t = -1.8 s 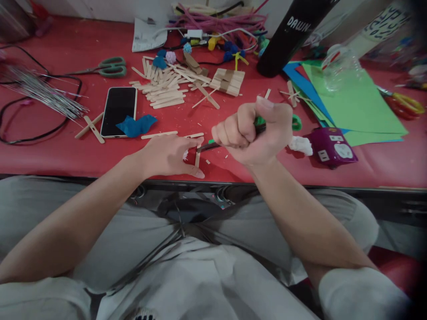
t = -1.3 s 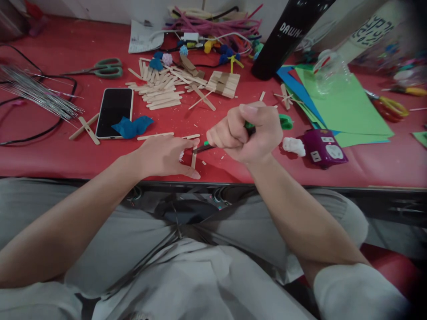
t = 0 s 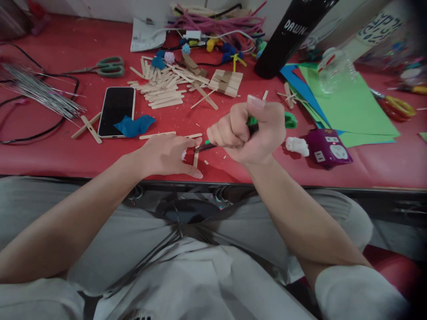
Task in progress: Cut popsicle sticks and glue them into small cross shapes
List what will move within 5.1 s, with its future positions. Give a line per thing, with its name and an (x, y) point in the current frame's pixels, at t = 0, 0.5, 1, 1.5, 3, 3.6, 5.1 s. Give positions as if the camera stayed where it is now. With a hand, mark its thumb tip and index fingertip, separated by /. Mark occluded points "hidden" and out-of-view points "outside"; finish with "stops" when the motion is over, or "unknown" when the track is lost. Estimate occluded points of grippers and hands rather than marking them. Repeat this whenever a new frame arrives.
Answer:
green utility knife: (252, 128) (248, 131) (269, 127) (253, 127) (247, 140) (245, 142) (244, 138)
left hand: (205, 177)/(194, 151) (204, 177)/(193, 151) (205, 178)/(199, 145) (205, 178)/(196, 147) (210, 171)/(193, 139) (211, 171)/(193, 140) (208, 169)/(189, 145)
right hand: (271, 77)/(245, 139) (266, 82)/(249, 143) (288, 77)/(263, 140) (280, 80)/(250, 140) (246, 108)/(243, 140) (242, 108)/(241, 141) (205, 137)/(208, 146)

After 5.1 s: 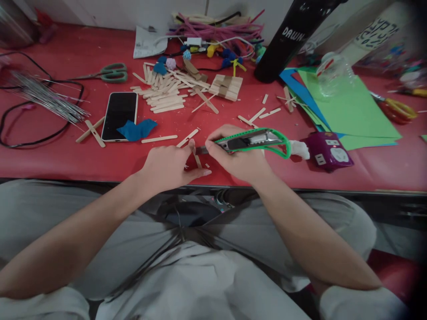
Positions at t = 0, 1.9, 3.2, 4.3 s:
green utility knife: (246, 142) (239, 157) (266, 149) (248, 155)
left hand: (209, 172)/(191, 148) (204, 167)/(190, 145) (206, 172)/(190, 144) (191, 178)/(196, 155)
right hand: (207, 141)/(210, 149) (200, 152)/(204, 164) (215, 142)/(211, 151) (202, 161)/(201, 160)

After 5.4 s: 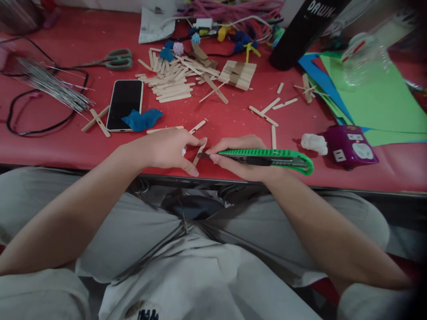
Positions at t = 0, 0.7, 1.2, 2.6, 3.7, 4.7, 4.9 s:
green utility knife: (258, 157) (257, 157) (259, 150) (247, 164) (251, 159) (253, 155) (255, 147)
left hand: (197, 173)/(201, 145) (199, 175)/(203, 148) (198, 172)/(205, 151) (196, 170)/(204, 158) stops
right hand: (213, 157)/(206, 156) (210, 157)/(205, 154) (206, 151)/(204, 154) stops

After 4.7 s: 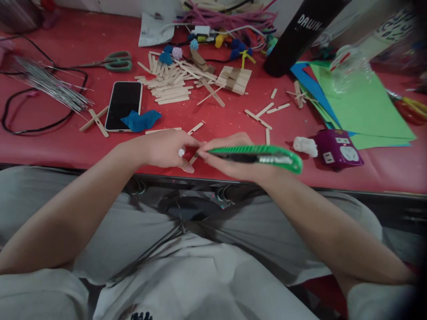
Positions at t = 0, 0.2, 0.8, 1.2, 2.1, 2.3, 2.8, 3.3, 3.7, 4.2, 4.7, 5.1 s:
green utility knife: (248, 156) (249, 148) (249, 158) (255, 149) (255, 142) (257, 141) (255, 149) (250, 167) (248, 172) (250, 160) (251, 156) (304, 117)
left hand: (193, 170)/(199, 157) (192, 170)/(198, 157) (193, 170)/(200, 157) (192, 170)/(201, 152) (192, 169)/(195, 159) (192, 170)/(200, 156) (191, 169)/(202, 152) (192, 169)/(205, 148) (192, 170)/(207, 143) (192, 168)/(206, 143) (193, 169)/(205, 145) (193, 169)/(206, 142)
right hand: (202, 156)/(198, 157) (203, 154)/(199, 155) (203, 155)/(199, 156) (201, 155)/(214, 167) (197, 151)/(202, 158) (200, 148)/(205, 156) (199, 153)/(201, 157) (198, 160)/(202, 169) (196, 159)/(200, 169) (199, 153)/(203, 165) (197, 154)/(203, 165) (222, 136)/(224, 138)

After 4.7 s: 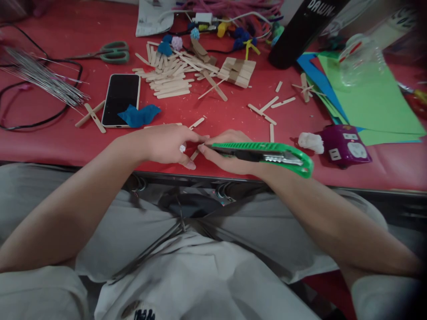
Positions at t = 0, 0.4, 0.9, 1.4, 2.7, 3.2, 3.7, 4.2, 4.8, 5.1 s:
green utility knife: (255, 153) (316, 110) (273, 120) (263, 133) (259, 143) (258, 146) (257, 149) (259, 143) (263, 148) (265, 146)
left hand: (194, 166)/(207, 142) (194, 167)/(207, 138) (193, 167)/(205, 139) (196, 168)/(201, 148) (195, 167)/(203, 142) (196, 167)/(202, 147) (196, 168)/(203, 148) (198, 168)/(196, 154) (197, 162)/(204, 150) (196, 163)/(200, 151)
right hand: (199, 151)/(204, 162) (225, 132)/(226, 134) (215, 138)/(218, 144) (211, 141)/(212, 141) (208, 149)/(207, 146) (208, 148)/(206, 148) (208, 146)/(206, 149) (203, 139)/(212, 154) (209, 143)/(213, 155) (212, 139)/(212, 151)

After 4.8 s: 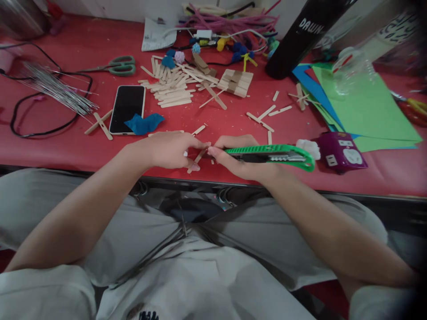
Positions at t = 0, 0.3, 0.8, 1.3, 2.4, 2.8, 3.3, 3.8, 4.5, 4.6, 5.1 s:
green utility knife: (260, 155) (262, 153) (255, 154) (257, 156) (256, 156) (256, 158) (253, 154) (258, 153) (254, 155) (255, 155) (270, 151)
right hand: (210, 150)/(214, 161) (212, 146)/(212, 157) (207, 150)/(209, 159) (208, 152)/(210, 160) (208, 149)/(207, 156) (208, 151)/(207, 158) (205, 149)/(206, 160) (207, 151)/(210, 160) (206, 149)/(207, 159) (207, 149)/(207, 159) (218, 142)/(214, 150)

